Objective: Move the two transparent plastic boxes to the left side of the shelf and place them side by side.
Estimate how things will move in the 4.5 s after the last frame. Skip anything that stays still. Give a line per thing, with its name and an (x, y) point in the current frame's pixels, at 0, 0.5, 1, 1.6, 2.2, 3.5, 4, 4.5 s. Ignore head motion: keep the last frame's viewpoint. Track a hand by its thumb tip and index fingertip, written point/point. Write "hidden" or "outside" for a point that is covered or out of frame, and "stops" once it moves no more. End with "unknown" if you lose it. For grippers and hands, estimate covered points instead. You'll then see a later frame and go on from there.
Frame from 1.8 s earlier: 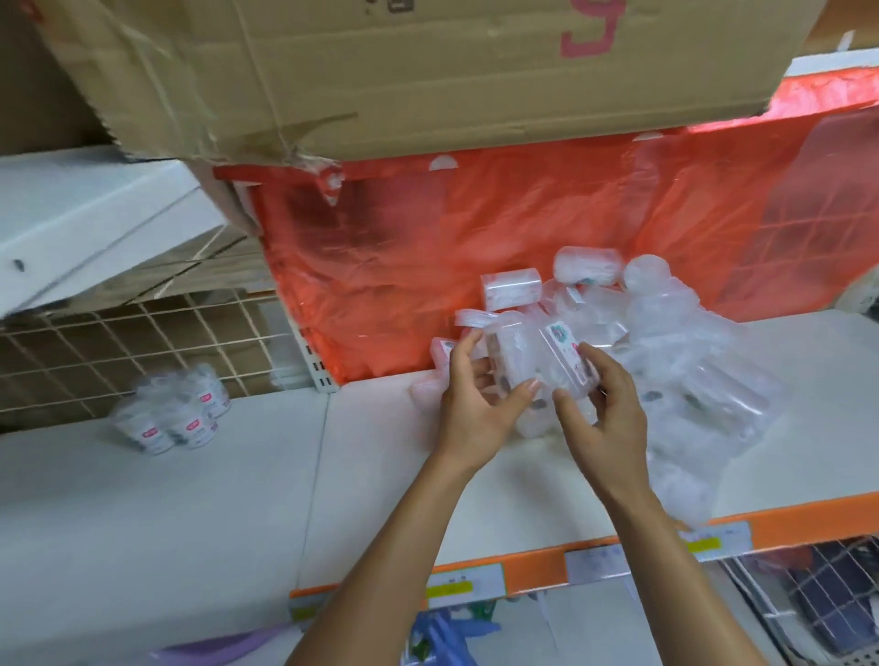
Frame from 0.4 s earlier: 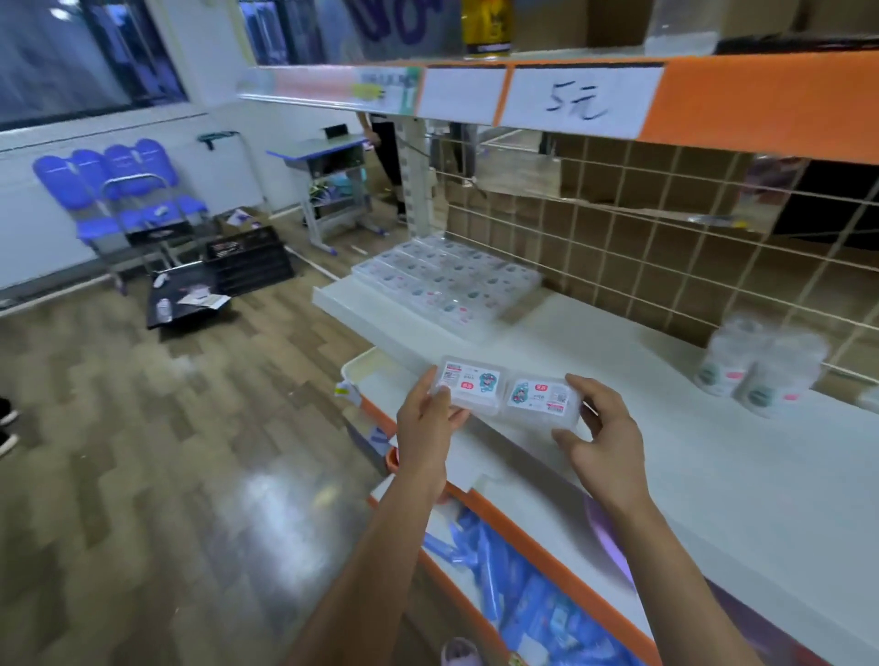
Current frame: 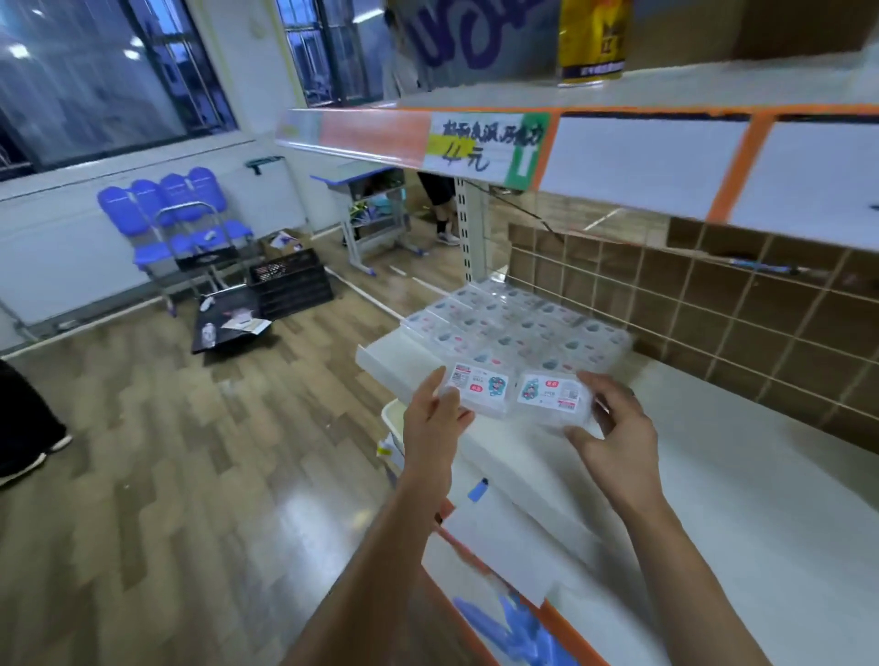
clear plastic box with label: (479, 387) (482, 325) (476, 280) (478, 292) hidden hidden hidden hidden
clear plastic box with label: (552, 395) (539, 340) (516, 322) (496, 310) (489, 289) (513, 287) (514, 287) hidden
left hand: (454, 387)/(444, 368) (463, 319)/(459, 309) (460, 270)/(466, 259) (483, 270)/(482, 278) (476, 301)/(498, 275) (488, 286)/(503, 275) (491, 285)/(501, 275) (501, 307)/(522, 293)
right hand: (568, 433)/(571, 379) (548, 364)/(560, 323) (512, 337)/(531, 309) (479, 319)/(513, 278) (480, 302)/(502, 270) (507, 294)/(518, 274) (509, 295)/(524, 277) (516, 305)/(534, 282)

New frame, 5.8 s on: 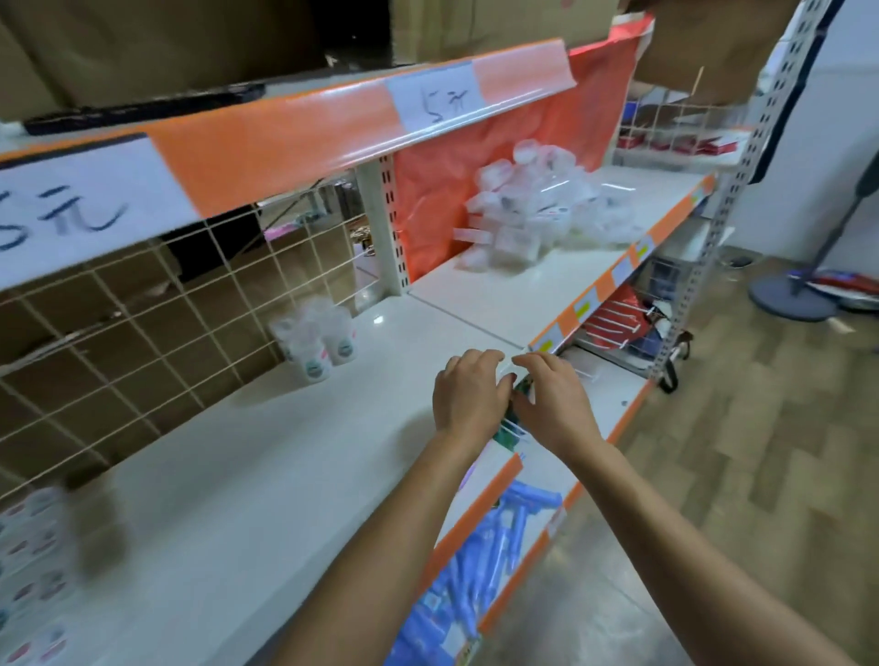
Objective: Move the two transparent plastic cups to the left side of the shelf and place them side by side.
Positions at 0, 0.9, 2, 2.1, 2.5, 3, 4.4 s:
clear plastic cup with label: hidden hidden (478, 231) (465, 235) (411, 283) (378, 320) (329, 369)
clear plastic cup with label: hidden (520, 234) (496, 197) (487, 206) (438, 268) (397, 317) (358, 347)
left hand: (507, 369)/(499, 352) (536, 256)/(514, 252) (489, 232)/(468, 235) (474, 237)/(453, 240) (421, 283)/(397, 286) (383, 321)/(368, 315) (353, 382)/(316, 375)
right hand: (521, 391)/(517, 357) (547, 264)/(550, 244) (502, 207)/(507, 182) (491, 215)/(495, 192) (438, 260)/(427, 251) (399, 321)/(383, 287) (366, 365)/(357, 332)

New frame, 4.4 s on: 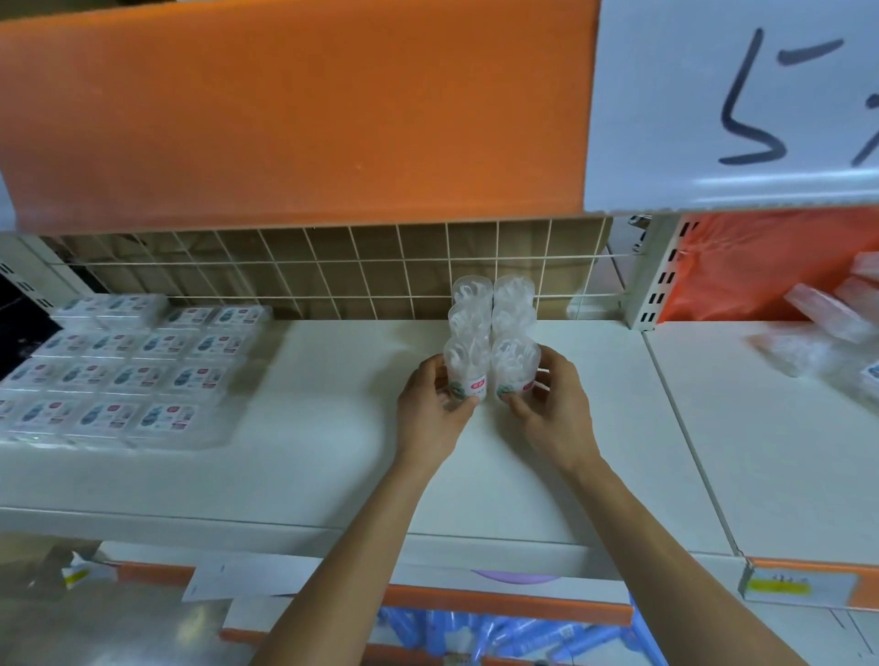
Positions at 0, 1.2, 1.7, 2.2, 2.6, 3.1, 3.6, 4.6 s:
left hand: (482, 398)/(455, 363) (478, 396)/(452, 365) (476, 391)/(448, 361) (538, 343)/(532, 319) (732, 358)/(721, 329) outside outside outside
right hand: (505, 393)/(525, 350) (511, 385)/(528, 354) (509, 389)/(529, 353) (561, 378)/(588, 329) (720, 389)/(738, 344) outside outside outside

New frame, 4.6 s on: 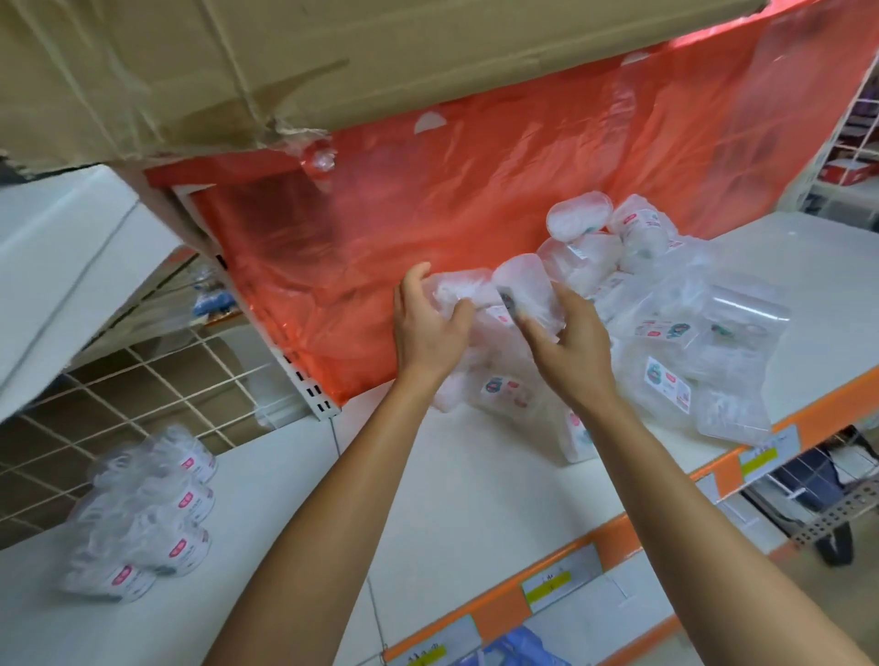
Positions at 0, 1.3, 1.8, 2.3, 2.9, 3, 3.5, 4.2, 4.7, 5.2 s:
clear plastic cup with label: (460, 291) (70, 603) outside (89, 647) (88, 636) (87, 635) (96, 625) (99, 620) (92, 629) (89, 633)
clear plastic cup with label: (527, 291) (184, 590) (134, 641) (135, 628) (149, 606) (150, 603) (152, 599) (153, 597) (153, 598) (159, 605)
left hand: (466, 299)/(431, 266) (76, 616)/(41, 561) outside/(26, 627) outside/(46, 605) outside/(52, 607) outside/(49, 607) (112, 659)/(66, 604) (115, 656)/(77, 605) outside/(63, 606) (6, 645)/(6, 589)
right hand: (515, 311)/(536, 286) (158, 559)/(205, 509) (112, 655)/(151, 576) (139, 661)/(148, 566) (136, 651)/(170, 580) (137, 647)/(173, 582) (134, 641)/(175, 580) (132, 639)/(175, 577) (133, 644)/(175, 574) (169, 628)/(193, 529)

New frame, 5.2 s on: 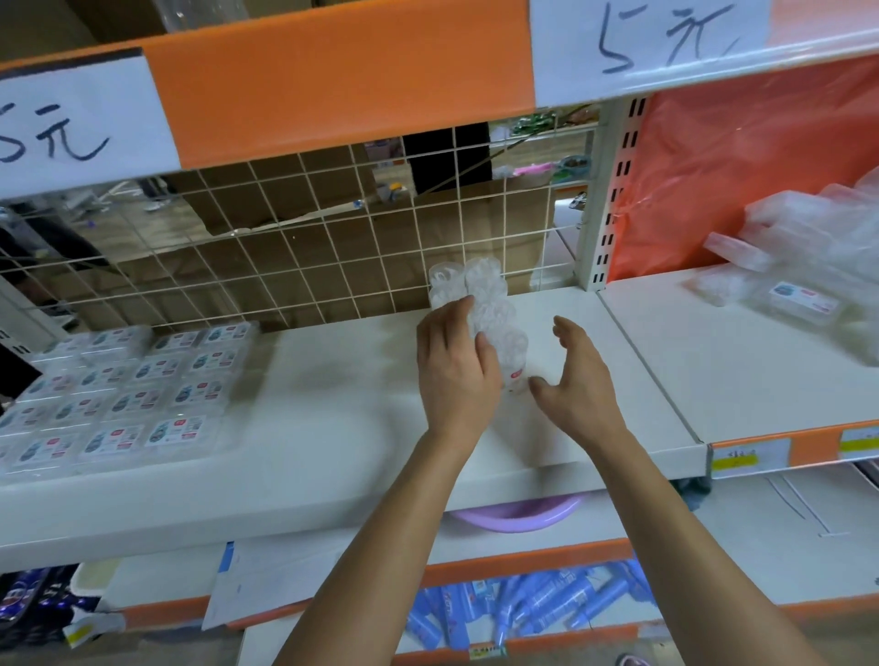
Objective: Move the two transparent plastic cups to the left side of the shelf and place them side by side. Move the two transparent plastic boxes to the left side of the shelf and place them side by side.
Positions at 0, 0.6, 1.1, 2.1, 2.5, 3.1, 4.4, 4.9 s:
clear plastic box with label: (801, 301) (801, 301) (801, 301) (804, 320) (787, 333) (784, 337) (742, 318) (570, 366)
clear plastic box with label: outside outside outside (864, 338) (862, 359) (842, 342) (808, 326) (643, 359)
left hand: (472, 335)/(464, 304) (759, 310)/(735, 284) (826, 327)/(798, 288) (833, 345)/(790, 316) (824, 358)/(768, 319) (833, 357)/(754, 310) (780, 349)/(730, 287) (603, 400)/(545, 348)
right hand: (534, 376)/(559, 314) (750, 336)/(772, 294) outside outside outside outside (854, 355)/(860, 288) (676, 397)/(681, 323)

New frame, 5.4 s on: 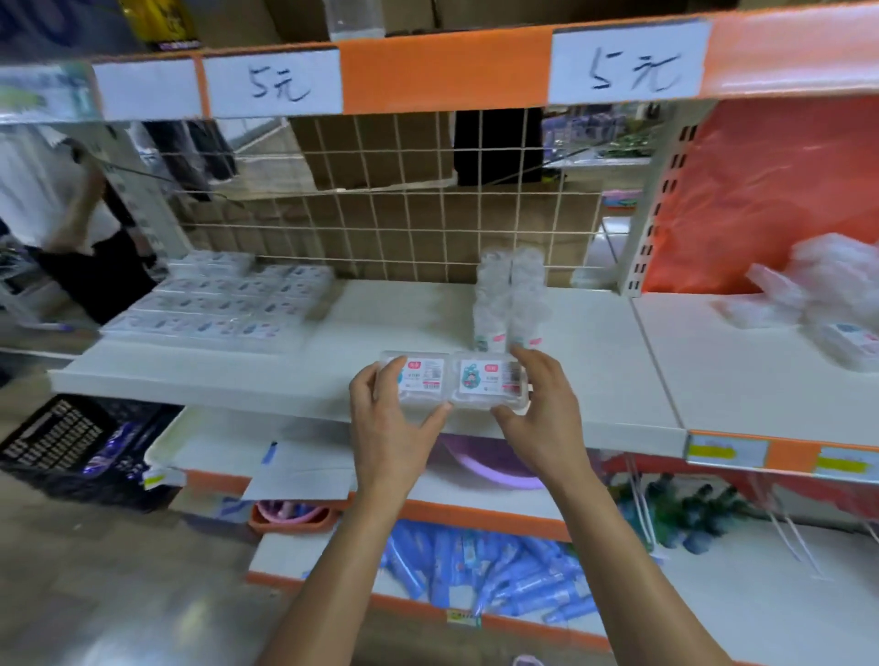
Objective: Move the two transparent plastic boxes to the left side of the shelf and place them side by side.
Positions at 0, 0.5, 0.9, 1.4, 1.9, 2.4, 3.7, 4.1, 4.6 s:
clear plastic box with label: (416, 376) (338, 320) (340, 291) (328, 278) (275, 270) (262, 266) (267, 262) (263, 258) hidden
clear plastic box with label: (489, 379) (402, 321) (392, 292) (372, 287) (311, 278) (298, 272) (308, 266) (308, 265) hidden
left hand: (443, 406)/(403, 360) (363, 339)/(333, 303) (362, 311)/(335, 281) (340, 300)/(330, 270) (282, 290)/(277, 263) (273, 279)/(264, 263) (269, 274)/(263, 253) (271, 272)/(264, 247) (310, 277)/(311, 262)
right hand: (497, 407)/(509, 347) (405, 341)/(416, 295) (397, 310)/(410, 272) (370, 306)/(391, 272) (311, 293)/(327, 264) (303, 288)/(312, 259) (312, 277)/(320, 259) (312, 283)/(321, 261) (323, 286)/(334, 268)

